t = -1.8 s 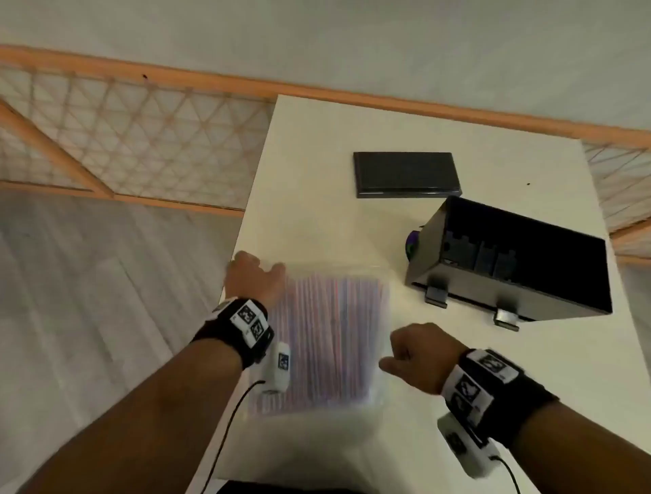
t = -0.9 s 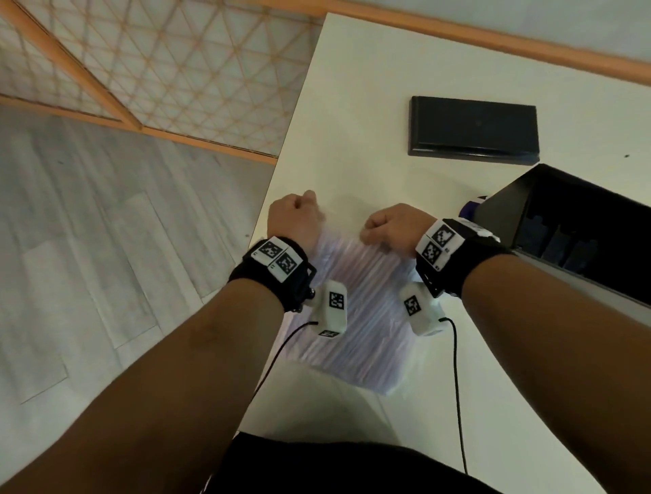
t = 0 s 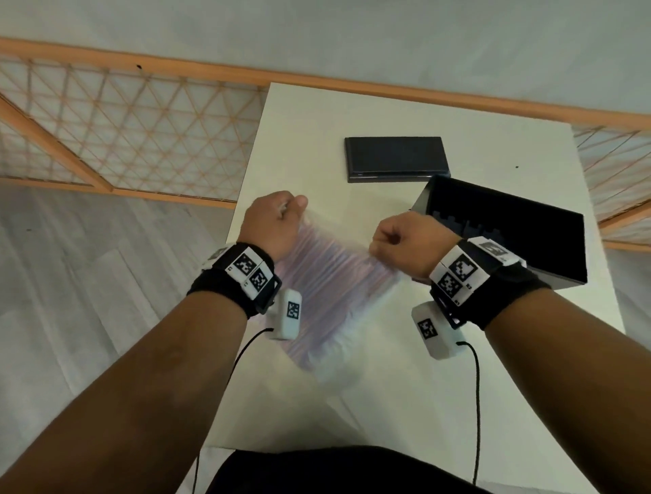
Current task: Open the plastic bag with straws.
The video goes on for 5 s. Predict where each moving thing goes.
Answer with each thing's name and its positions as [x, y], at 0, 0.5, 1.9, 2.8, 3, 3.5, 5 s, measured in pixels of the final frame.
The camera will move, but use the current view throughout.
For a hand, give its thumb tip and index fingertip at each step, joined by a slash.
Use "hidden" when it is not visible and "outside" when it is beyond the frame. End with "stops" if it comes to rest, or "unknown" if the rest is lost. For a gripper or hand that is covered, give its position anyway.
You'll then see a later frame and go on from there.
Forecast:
clear plastic bag: [331, 290] [348, 243] [354, 208] [452, 143] [493, 135] [528, 153] [545, 199]
bundle of striped straws: [328, 290] [348, 249] [350, 202] [458, 138] [500, 130] [538, 148] [568, 197]
left hand: [299, 195]/[292, 221] [297, 180]/[306, 199] [317, 176]/[351, 185] [454, 206]/[433, 155] [485, 205]/[437, 134] [524, 237]/[482, 151] [535, 191]/[500, 145]
right hand: [373, 243]/[382, 254] [408, 206]/[407, 219] [399, 206]/[415, 203] [449, 139]/[454, 125] [473, 170]/[466, 139] [495, 212]/[510, 172] [599, 209]/[624, 142]

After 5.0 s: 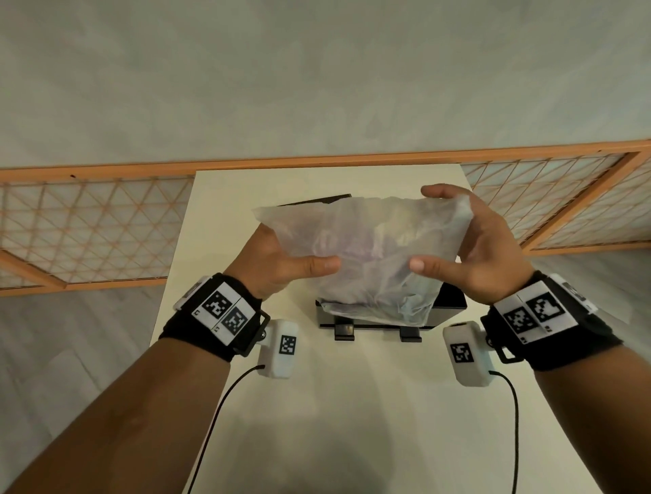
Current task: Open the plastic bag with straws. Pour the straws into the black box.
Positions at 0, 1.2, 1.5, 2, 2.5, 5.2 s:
clear plastic bag: [371, 255] [369, 232] [373, 227] [371, 191] [377, 105] [258, 271]
bundle of striped straws: [356, 260] [353, 268] [353, 268] [353, 268] [353, 268] [300, 333]
open black box: [387, 311] [387, 311] [387, 311] [387, 311] [387, 311] [391, 330]
left hand: [344, 256]/[334, 216] [346, 203]/[343, 193] [349, 188]/[348, 196] [351, 208]/[333, 179] [324, 139]/[337, 132] unknown
right hand: [410, 257]/[424, 199] [408, 192]/[409, 196] [406, 198]/[405, 195] [427, 155]/[424, 156] [383, 155]/[391, 134] [378, 402]/[370, 372]

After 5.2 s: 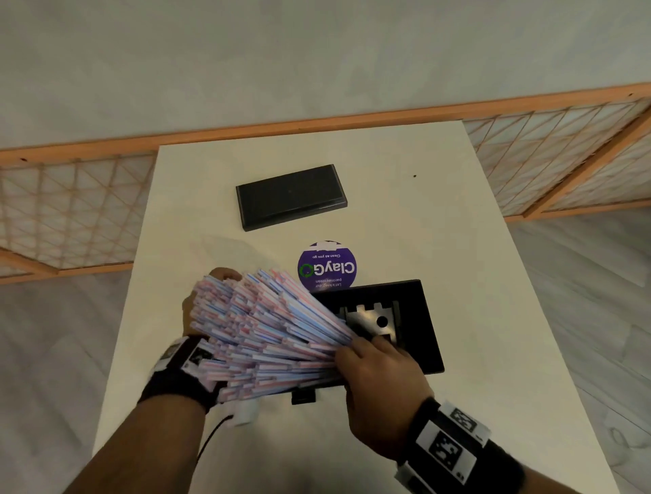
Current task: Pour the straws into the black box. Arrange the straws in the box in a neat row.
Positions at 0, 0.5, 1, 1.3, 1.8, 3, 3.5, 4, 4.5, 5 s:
bundle of striped straws: [270, 334] [275, 337] [290, 354] [281, 336] [270, 340] [286, 310] [291, 305] [291, 307] [293, 302] [297, 301]
open black box: [371, 328] [371, 329] [373, 329] [373, 329] [373, 329] [353, 349] [356, 347] [351, 343] [341, 348] [331, 357]
right hand: [353, 414]/[343, 383] [300, 404]/[347, 301] [280, 405]/[304, 312] [285, 407]/[326, 299] [267, 413]/[288, 292] [320, 388]/[344, 371] [327, 372]/[347, 369] [321, 400]/[326, 376] [307, 397]/[305, 370] [289, 389]/[302, 372]

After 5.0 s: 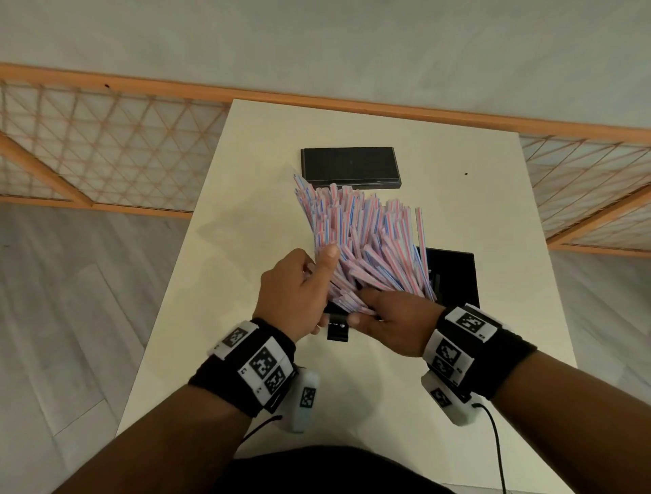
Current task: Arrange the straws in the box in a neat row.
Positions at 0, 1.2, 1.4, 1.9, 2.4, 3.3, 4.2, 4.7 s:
bundle of striped straws: [366, 247] [349, 250] [349, 250] [347, 253] [342, 251] [348, 249] [351, 246] [354, 246]
left hand: [337, 241]/[313, 278] [339, 256]/[314, 257] [326, 255]/[314, 258] [303, 214]/[325, 218] [362, 225]/[357, 203] [353, 337]/[318, 251] [326, 241]/[322, 261] [324, 237]/[303, 228]
right hand: [349, 317]/[355, 311] [387, 293]/[391, 277] [388, 263]/[392, 258] [393, 290]/[397, 269] [380, 283]/[368, 259] [380, 326]/[389, 305] [365, 339]/[369, 320] [359, 334]/[359, 302]

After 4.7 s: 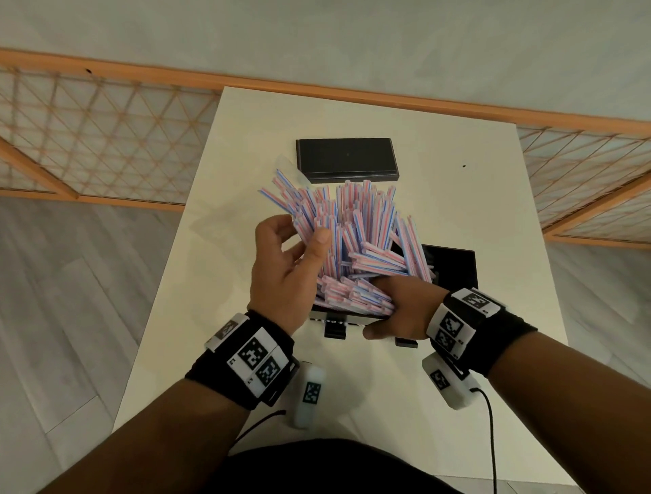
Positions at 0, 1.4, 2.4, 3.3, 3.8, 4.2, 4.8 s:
left hand: [324, 234]/[302, 224] [337, 231]/[308, 232] [345, 236]/[316, 234] [365, 256]/[316, 235] [362, 247]/[317, 237] [347, 251]/[321, 238] [344, 245]/[312, 228]
right hand: [359, 331]/[359, 298] [369, 341]/[372, 317] [360, 333]/[352, 298] [424, 291]/[446, 289] [424, 254]/[439, 249] [391, 307]/[400, 279] [380, 284]/[383, 254]

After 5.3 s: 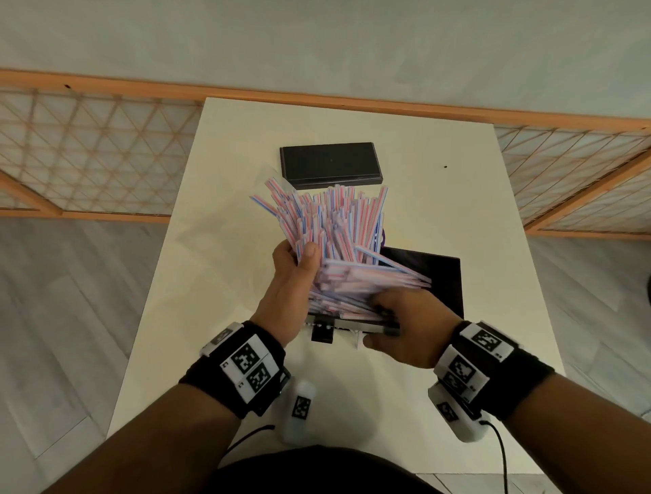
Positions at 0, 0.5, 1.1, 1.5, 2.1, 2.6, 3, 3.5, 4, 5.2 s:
left hand: [311, 242]/[310, 248] [306, 243]/[309, 249] [319, 255]/[310, 248] [312, 233]/[301, 234] [304, 231]/[287, 222] [326, 245]/[310, 245] [322, 245]/[306, 243] [320, 245]/[308, 244] [332, 247]/[307, 245] [296, 233]/[300, 236]
right hand: [361, 340]/[371, 318] [355, 339]/[370, 316] [353, 335]/[349, 299] [338, 329]/[351, 308] [356, 339]/[381, 319] [347, 340]/[363, 310] [341, 340]/[362, 316] [346, 344]/[368, 310] [343, 334]/[347, 276] [372, 302]/[371, 268]

